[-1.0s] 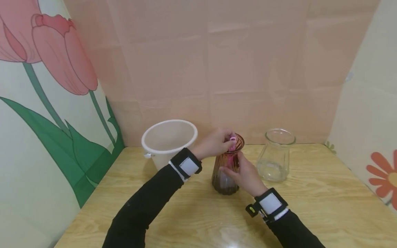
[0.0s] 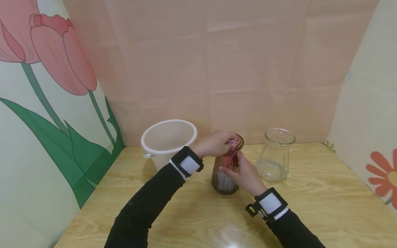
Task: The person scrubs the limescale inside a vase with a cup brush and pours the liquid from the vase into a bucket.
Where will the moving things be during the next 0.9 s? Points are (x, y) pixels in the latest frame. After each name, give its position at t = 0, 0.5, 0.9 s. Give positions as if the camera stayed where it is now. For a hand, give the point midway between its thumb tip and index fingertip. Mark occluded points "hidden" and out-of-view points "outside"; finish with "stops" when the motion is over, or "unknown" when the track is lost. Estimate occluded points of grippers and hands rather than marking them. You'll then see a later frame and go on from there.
pink-handled cup brush with white sponge head: (228, 164) (229, 160) (228, 149)
left hand: (245, 146) (245, 140) (242, 130)

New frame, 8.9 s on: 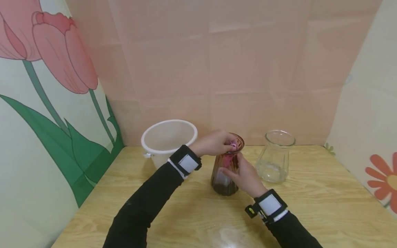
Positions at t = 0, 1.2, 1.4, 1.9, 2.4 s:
pink-handled cup brush with white sponge head: (228, 163) (228, 155) (227, 147) (224, 136) (222, 129)
left hand: (244, 149) (244, 136) (240, 129) (235, 117) (234, 109)

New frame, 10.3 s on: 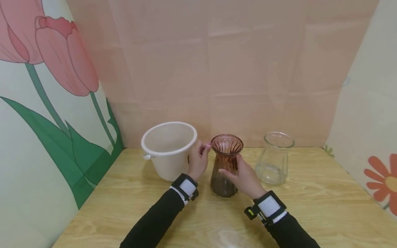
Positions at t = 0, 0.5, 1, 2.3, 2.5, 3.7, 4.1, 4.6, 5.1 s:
pink-handled cup brush with white sponge head: (209, 146) (212, 153) (212, 158) (210, 171) stops
left hand: (220, 147) (221, 153) (214, 162) (211, 180) (210, 180) (169, 141) (149, 135) (152, 138) (154, 138)

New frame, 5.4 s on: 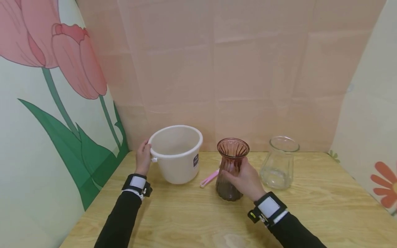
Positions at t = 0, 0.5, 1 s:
ribbed purple glass vase: (231, 170) (228, 170) (227, 161)
right hand: (239, 164) (235, 162) (231, 154)

